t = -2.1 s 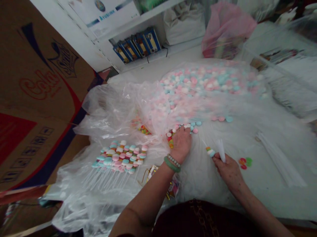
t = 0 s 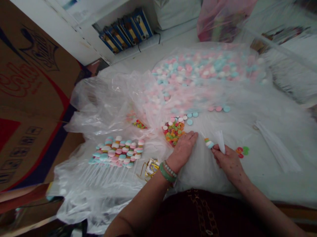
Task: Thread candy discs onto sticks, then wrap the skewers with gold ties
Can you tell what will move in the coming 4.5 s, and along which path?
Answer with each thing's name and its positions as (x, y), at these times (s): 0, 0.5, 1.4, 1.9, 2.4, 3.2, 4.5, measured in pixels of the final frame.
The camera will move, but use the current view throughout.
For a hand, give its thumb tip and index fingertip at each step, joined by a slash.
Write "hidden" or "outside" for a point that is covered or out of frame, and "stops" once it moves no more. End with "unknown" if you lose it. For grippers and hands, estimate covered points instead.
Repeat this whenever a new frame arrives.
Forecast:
bundle of white sticks: (221, 142) (214, 149) (229, 139) (227, 139) (228, 140) (210, 151) (207, 144)
candy skewer with pink, blue and white discs: (210, 144) (203, 149) (215, 140) (214, 140) (215, 141) (201, 150) (200, 148)
pink candy disc: hidden (200, 123) (199, 133) (199, 138) (194, 137) (186, 136) hidden
left hand: (193, 142)/(199, 134) (187, 131)/(189, 130) (199, 127)/(203, 129) (197, 139)/(201, 138) (197, 143)/(200, 135) (189, 135)/(190, 132) (199, 140)/(201, 143)
right hand: (212, 149)/(212, 152) (207, 154)/(205, 156) (216, 145)/(218, 146) (215, 145)/(217, 146) (216, 146)/(217, 148) (206, 154)/(205, 156) (202, 150)/(200, 152)

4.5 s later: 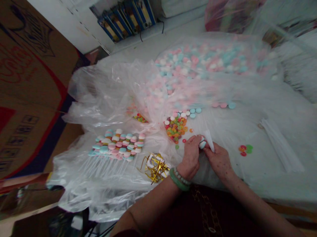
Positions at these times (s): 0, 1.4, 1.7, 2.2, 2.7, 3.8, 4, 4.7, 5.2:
bundle of white sticks: (210, 141) (210, 149) (209, 151) (210, 146) (210, 143) (221, 138) (227, 135) (231, 136) (230, 135)
candy skewer with pink, blue and white discs: (203, 144) (200, 147) (199, 149) (197, 146) (198, 145) (207, 139) (213, 135) stops
left hand: (202, 136)/(203, 140) (192, 136)/(189, 138) (190, 140)/(187, 141) (189, 135)/(189, 139) (190, 134)/(192, 138) (196, 129)/(199, 136) (193, 117)/(195, 114) (199, 145)/(200, 141) (201, 134)/(201, 132)
right hand: (204, 146)/(201, 148) (205, 152)/(203, 154) (207, 154)/(203, 156) (204, 151)/(202, 154) (203, 150)/(203, 154) (211, 145)/(211, 147) (215, 141)/(217, 144) (217, 142)/(220, 143) (217, 141)/(220, 143)

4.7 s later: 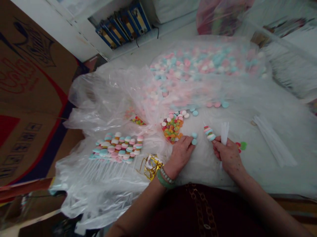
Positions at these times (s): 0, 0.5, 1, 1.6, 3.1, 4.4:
bundle of white sticks: (224, 134) (224, 134) (223, 134) (212, 146) (201, 148) (161, 161)
candy skewer with pink, blue and white discs: (210, 134) (209, 133) (209, 134) (200, 145) (190, 153) hidden
blue candy disc: (195, 135) (197, 132) (190, 133) (182, 133) hidden hidden
left hand: (194, 145)/(196, 141) (196, 134)/(196, 132) (195, 145)/(198, 137) (183, 133)/(184, 128) (183, 140)/(187, 142) (158, 162)/(159, 164)
right hand: (212, 140)/(215, 142) (211, 140)/(214, 142) (212, 140)/(214, 142) (205, 151)/(204, 152) (195, 158)/(199, 162) (154, 175)/(161, 180)

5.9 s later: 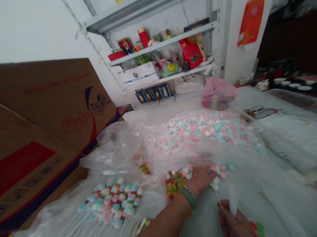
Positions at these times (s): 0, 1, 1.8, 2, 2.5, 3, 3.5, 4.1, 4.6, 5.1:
bundle of white sticks: (234, 199) (230, 204) (223, 201) (224, 203) (230, 209) (215, 227) (213, 226) (224, 220) (220, 222) (215, 235)
candy skewer with blue and white discs: (217, 196) (217, 206) (212, 202) (211, 203) (217, 213) (202, 219) (204, 221) (211, 217) (208, 220) (201, 230)
white candy disc: hidden hidden (198, 198) (198, 198) (196, 200) (193, 203) (198, 209) hidden hidden hidden
orange gummy ring: hidden hidden hidden hidden hidden (193, 229) (193, 229) (193, 229) (192, 225) (191, 221)
left hand: (217, 171)/(217, 171) (199, 217)/(203, 212) (197, 215)/(204, 214) (195, 212)/(202, 207) (204, 222)/(209, 216) (192, 199)/(194, 197) (196, 207)/(200, 204) (193, 220)/(196, 215) (197, 232)/(199, 230) (191, 213)/(192, 220)
right hand: (219, 201)/(220, 209) (219, 217)/(222, 217) (213, 209)/(214, 217) (213, 210)/(214, 217) (218, 223)/(220, 226) outside (214, 236)/outside (218, 231)/(218, 234) (217, 236)/outside outside

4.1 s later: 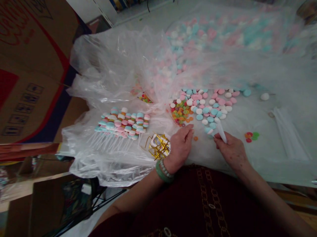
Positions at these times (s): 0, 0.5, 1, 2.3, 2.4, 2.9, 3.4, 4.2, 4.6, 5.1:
bundle of white sticks: (221, 132) (217, 134) (212, 140) (244, 127) (247, 125) (246, 127) (234, 132) (216, 139) (212, 139) (209, 132)
candy skewer with blue and white discs: (210, 131) (206, 133) (201, 138) (226, 125) (228, 124) (228, 125) (219, 130) (206, 137) (205, 137) (204, 134)
orange gummy ring: (196, 138) (195, 136) (194, 133) (224, 120) (226, 119) (226, 120) (217, 126) (203, 133) (202, 134) hidden
blue candy disc: hidden hidden hidden (212, 125) (212, 125) hidden hidden (195, 124) (198, 128) hidden
left hand: (195, 133)/(197, 131) (196, 140)/(197, 139) (193, 128)/(193, 133) (211, 138)/(211, 135) (213, 139)/(214, 136) (214, 130)/(220, 127) (201, 138)/(207, 129) (196, 121)/(197, 121) (198, 127)/(202, 129) (204, 132)/(208, 129)
right hand: (215, 138)/(213, 140) (213, 141)/(212, 142) (209, 145)/(207, 147) unknown

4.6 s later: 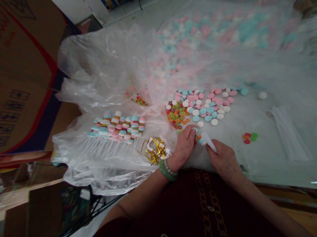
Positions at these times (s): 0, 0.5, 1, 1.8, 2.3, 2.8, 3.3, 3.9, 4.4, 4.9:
bundle of white sticks: (210, 142) (207, 134) (212, 137) (209, 140) (208, 140) (205, 139) (234, 135) (228, 133) (220, 138) (214, 142)
candy skewer with blue and white discs: (202, 140) (202, 137) (201, 138) (198, 139) (198, 140) (196, 137) (218, 131) (214, 130) (206, 135) (202, 136)
green gummy ring: (179, 133) (179, 133) hidden hidden (189, 133) (187, 132) (212, 123) (208, 122) (199, 128) (194, 130)
left hand: (195, 130)/(199, 131) (201, 135)/(205, 132) (181, 135)/(182, 132) (187, 131)/(186, 134) (193, 132)/(193, 131) (192, 130)/(190, 135) (202, 127)/(201, 126) (199, 124)/(198, 122) (190, 126)/(192, 122) (190, 123)/(191, 123)
right hand: (209, 146)/(208, 152) (204, 142)/(201, 145) (208, 144)/(205, 144) (205, 146)/(202, 149) (206, 146)/(201, 146) (202, 144)/(200, 147) (222, 141)/(220, 144) (220, 139)/(217, 141) (213, 144)/(209, 145) (209, 145)/(207, 147)

